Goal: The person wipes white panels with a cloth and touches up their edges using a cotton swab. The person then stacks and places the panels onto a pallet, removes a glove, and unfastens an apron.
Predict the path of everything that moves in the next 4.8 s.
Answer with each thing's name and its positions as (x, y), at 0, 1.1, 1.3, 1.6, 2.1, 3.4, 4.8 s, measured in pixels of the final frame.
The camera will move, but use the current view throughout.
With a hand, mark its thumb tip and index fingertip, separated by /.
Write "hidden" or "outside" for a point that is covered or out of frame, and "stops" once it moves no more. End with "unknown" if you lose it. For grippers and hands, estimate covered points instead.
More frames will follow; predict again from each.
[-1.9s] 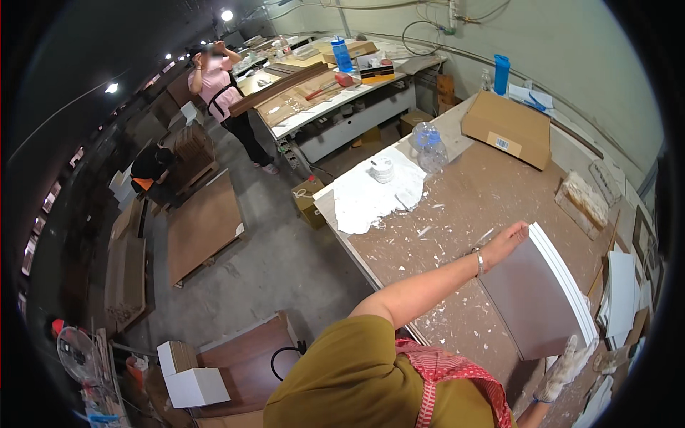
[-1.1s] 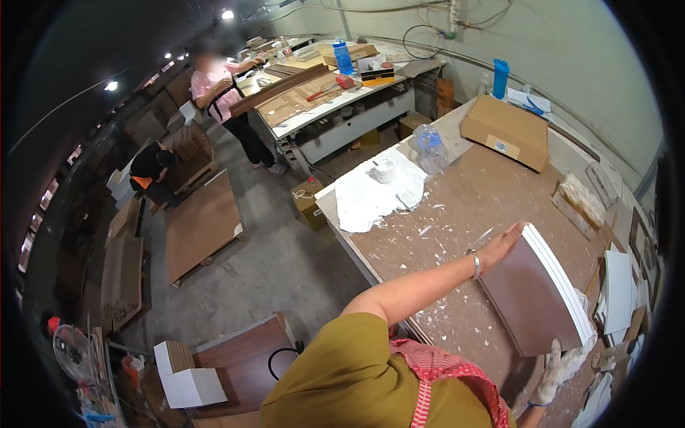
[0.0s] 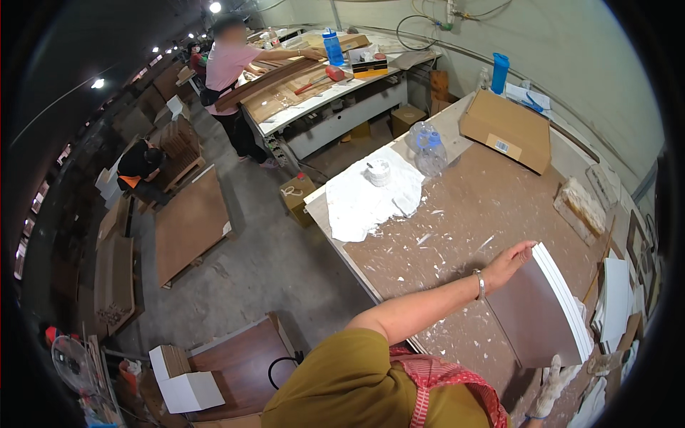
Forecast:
stack of white panels: (537, 308) (520, 308) (507, 324) (488, 326) (490, 329) (496, 333) (494, 327)
large white wiping cloth: (581, 312) (581, 312) (581, 312) (581, 312) (581, 312) (549, 257) (576, 311)
white work glove with blue cuff: (554, 387) (551, 375) (545, 383) (535, 370) (533, 370) (559, 294) (533, 379)
left hand: (529, 251)/(534, 246) (511, 271)/(508, 259) (505, 286)/(495, 277) (489, 289)/(468, 282) (473, 288)/(468, 263) (462, 349)/(483, 329) (485, 305)/(467, 282)
right hand: (559, 332)/(581, 321) (549, 344)/(558, 336) (540, 363)/(547, 354) (532, 344)/(538, 336) (532, 343)/(538, 333) (547, 275)/(550, 272) (522, 361)/(522, 358)

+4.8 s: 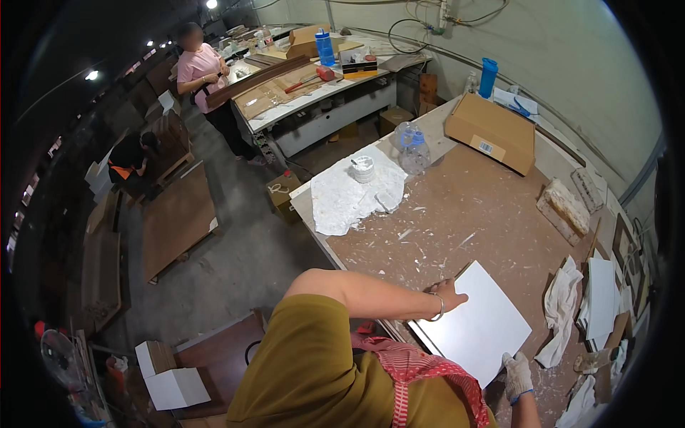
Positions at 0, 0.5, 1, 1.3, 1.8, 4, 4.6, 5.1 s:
stack of white panels: (476, 323) (487, 317) (503, 299) (502, 313) (472, 335) hidden hidden hidden
white work glove with blue cuff: (518, 376) (522, 380) (523, 376) (514, 390) (507, 421) hidden hidden hidden
left hand: (467, 300)/(449, 278) (478, 299)/(462, 274) (459, 291)/(453, 255) (458, 294)/(453, 255) (421, 290)/(434, 275) unknown
right hand: (505, 358)/(507, 355) (509, 361)/(511, 355) (524, 351)/(543, 345) (519, 362)/(538, 355) (522, 386)/(507, 378) unknown

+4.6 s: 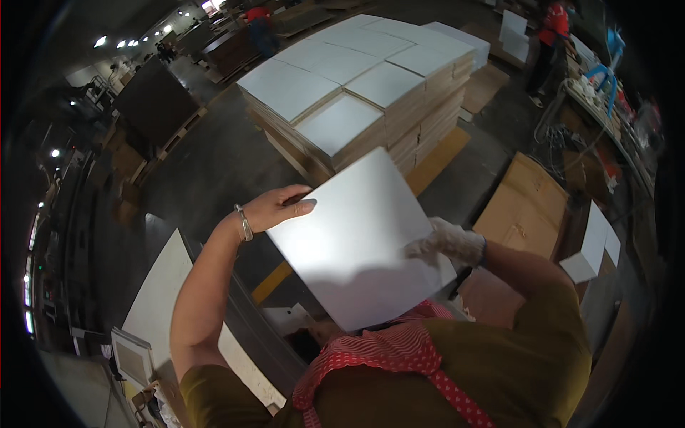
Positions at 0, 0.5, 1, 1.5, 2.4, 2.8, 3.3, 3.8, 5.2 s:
stack of white panels: (362, 240) (371, 157) (350, 135) (343, 126) (340, 128) (340, 127) (335, 132) (333, 131) (386, 97)
white work glove with blue cuff: (449, 242) (424, 192) (379, 173) (368, 148) (370, 158) (381, 152) (393, 134) (390, 131) (446, 105)
left hand: (306, 207)/(306, 196) (338, 202)/(340, 201) (311, 148)/(310, 155) (312, 142)/(308, 148) (304, 141)/(300, 147) (306, 143)/(301, 146) (293, 147)/(289, 151) (296, 151)/(293, 158) (361, 107)/(352, 112)
right hand: (416, 245)/(401, 236) (407, 173)/(398, 176) (369, 159)/(368, 156) (353, 132)/(354, 147) (352, 146)/(353, 153) (365, 140)/(368, 145) (376, 126)/(384, 117) (374, 124)/(381, 117) (432, 98)/(430, 96)

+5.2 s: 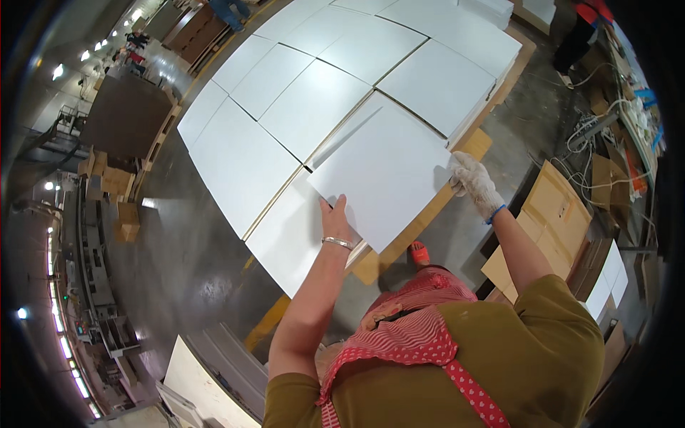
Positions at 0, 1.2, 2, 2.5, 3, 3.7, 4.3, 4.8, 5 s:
white work glove with blue cuff: (476, 185) (365, 248) outside outside outside outside outside outside outside
left hand: (340, 196)/(328, 191) (315, 260)/(323, 247) outside outside outside outside outside outside outside
right hand: (455, 172)/(452, 157) (332, 238)/(328, 251) outside outside outside outside outside outside outside

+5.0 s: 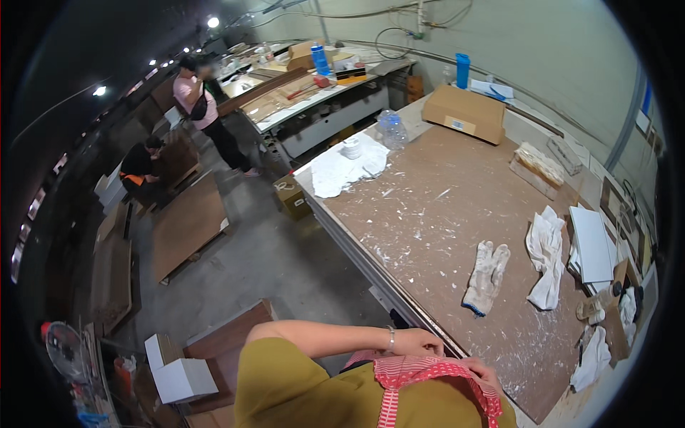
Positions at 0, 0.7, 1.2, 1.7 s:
left hand: (436, 362)/(433, 359) (441, 364)/(440, 357) (427, 372)/(430, 361) (424, 375)/(436, 360)
right hand: (462, 372)/(457, 364) (450, 368)/(450, 361) (440, 375)/(446, 362) (438, 382)/(446, 365)

